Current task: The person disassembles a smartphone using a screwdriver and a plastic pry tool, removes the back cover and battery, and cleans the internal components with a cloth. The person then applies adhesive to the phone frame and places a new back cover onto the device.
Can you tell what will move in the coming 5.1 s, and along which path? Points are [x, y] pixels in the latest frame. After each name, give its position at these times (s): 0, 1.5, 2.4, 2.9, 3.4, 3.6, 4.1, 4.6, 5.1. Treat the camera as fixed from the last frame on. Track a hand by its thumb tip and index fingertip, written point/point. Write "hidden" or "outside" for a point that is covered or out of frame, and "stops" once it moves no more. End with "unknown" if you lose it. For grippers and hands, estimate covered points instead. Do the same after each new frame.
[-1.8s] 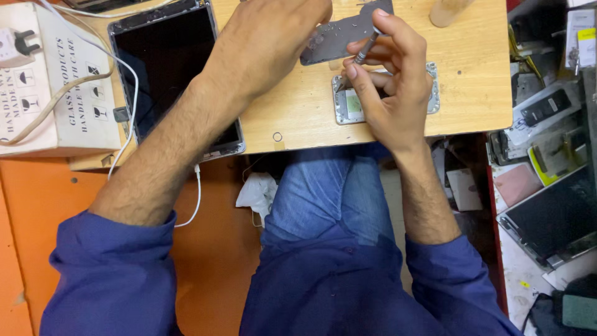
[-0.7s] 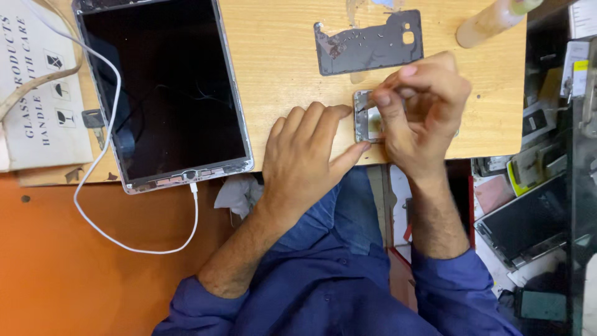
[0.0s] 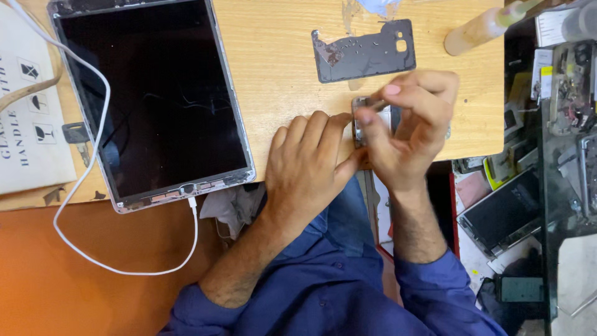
silver precision screwdriver: [376, 105] [456, 84] [448, 80] [452, 78] [455, 81] [454, 81] [458, 81] [457, 83] [454, 85]
left hand: [364, 154]/[348, 116] [367, 136]/[357, 124] [357, 120]/[352, 114] [367, 110]/[357, 114] [358, 117]/[356, 102] [364, 117]/[363, 96] [368, 118]/[363, 97] [358, 108]/[362, 86] [358, 109]/[351, 107]
right hand: [365, 102]/[401, 83] [428, 93]/[505, 59] [425, 85]/[490, 53] [431, 83]/[502, 44] [437, 84]/[498, 56] [435, 86]/[497, 56] [440, 83]/[506, 58] [440, 86]/[503, 59] [439, 89]/[504, 54]

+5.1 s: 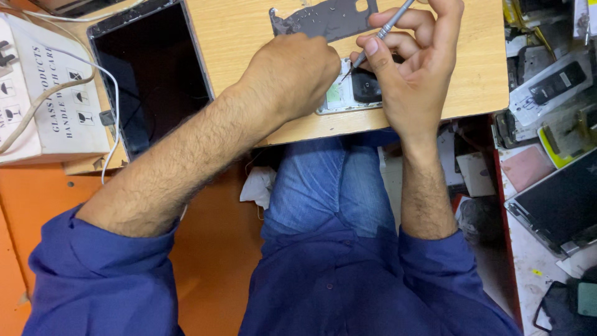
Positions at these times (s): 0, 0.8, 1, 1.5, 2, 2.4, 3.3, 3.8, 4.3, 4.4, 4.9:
smartphone without back cover: [362, 84] [362, 84] [361, 83] [363, 80] [363, 80] [363, 80] [352, 72] [358, 73] stops
silver precision screwdriver: [382, 33] [377, 38] [376, 37] [382, 31] [333, 25] [305, 32] [291, 28] [301, 23] [298, 22] [305, 24] [318, 21]
left hand: [313, 79]/[308, 79] [328, 77]/[315, 71] [309, 84]/[306, 67] [292, 42]/[299, 18] [287, 19]/[286, 7] [291, 131]/[290, 102] [310, 109]/[291, 79] [315, 107]/[295, 78] [315, 108]/[297, 79] stops
right hand: [370, 40]/outside [363, 42]/outside [364, 45]/outside [367, 36]/outside [325, 31]/outside [302, 44]/[297, 9] [304, 20]/[288, 0] [318, 25]/[297, 1] [310, 25]/outside [304, 11]/outside [311, 18]/outside

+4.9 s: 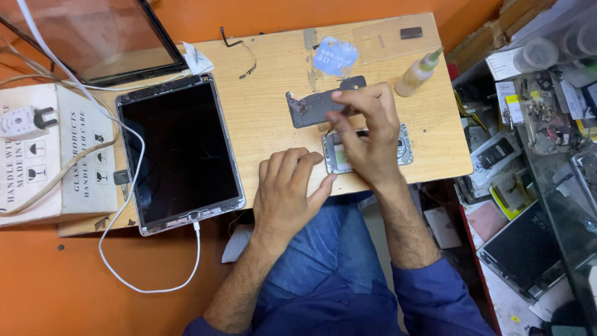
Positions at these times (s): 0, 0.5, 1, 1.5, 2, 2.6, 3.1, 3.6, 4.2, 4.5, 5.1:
smartphone without back cover: [365, 149] [368, 152] [371, 149] [371, 147] [374, 147] [371, 148] [364, 141] [361, 143] [361, 139] stops
silver precision screwdriver: [340, 116] [423, 108] [430, 124] [424, 122] [434, 121] [393, 98] [388, 94] [380, 110] [378, 109] [380, 108] [383, 107]
left hand: [333, 182]/[319, 158] [323, 148]/[316, 143] [325, 131]/[317, 130] [316, 135]/[311, 134] [322, 132]/[315, 119] [323, 110]/[323, 96] [333, 158]/[327, 145] [338, 171]/[326, 147] [339, 170]/[325, 145] [339, 170]/[326, 143] [338, 165]/[327, 142]
right hand: [332, 113]/[341, 91] [422, 106]/[460, 77] [413, 123]/[415, 109] [409, 120]/[411, 110] [421, 114]/[420, 106] [383, 103]/[410, 70] [380, 102]/[405, 73] [376, 115]/[387, 90] [380, 105]/[386, 83] [392, 106]/[391, 91] [382, 104]/[390, 88]

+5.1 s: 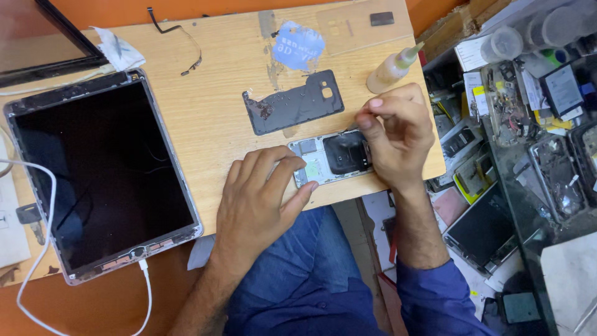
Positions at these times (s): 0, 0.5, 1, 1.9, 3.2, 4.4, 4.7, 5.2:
smartphone without back cover: [339, 156] [349, 159] [343, 155] [340, 157] [345, 218] [285, 171] [285, 170] [253, 186]
silver precision screwdriver: [365, 119] [369, 119] [411, 111] [430, 104] [398, 110] stops
left hand: [313, 189]/[299, 164] [340, 132]/[334, 126] [334, 131]/[333, 121] [303, 87]/[306, 75] [338, 255]/[346, 204] [298, 175]/[288, 146] [300, 173]/[290, 147] [308, 137]/[296, 103]
right hand: [364, 116]/[374, 99] [369, 114]/[390, 90] [417, 107]/[447, 81] [433, 109]/[452, 83] [370, 219]/[376, 185] [394, 264]/[397, 259] [559, 290]/[568, 290] [553, 293]/[565, 290]

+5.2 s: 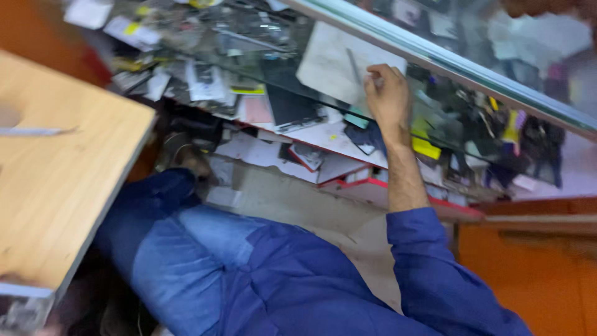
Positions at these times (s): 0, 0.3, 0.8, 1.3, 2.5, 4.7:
smartphone without back cover: [21, 306] [0, 296] outside [56, 248] [57, 239] [66, 225]
right hand: [371, 84]/[373, 74] [414, 58]/[420, 50] [427, 52]/[432, 44] unknown

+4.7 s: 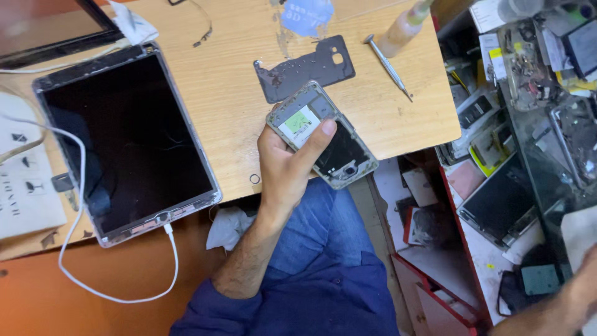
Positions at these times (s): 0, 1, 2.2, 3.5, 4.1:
smartphone without back cover: [322, 135] [374, 100] [358, 69] [362, 55] [369, 98]
left hand: [327, 127]/[318, 110] [322, 119]/[320, 113] [326, 85]/[325, 67] [278, 61]/[283, 46] [307, 90]/[297, 60]
right hand: [572, 197]/[593, 190] [365, 112]/[394, 62] [352, 77]/[383, 21] [350, 67]/[386, 24] [390, 91]/[334, 63]

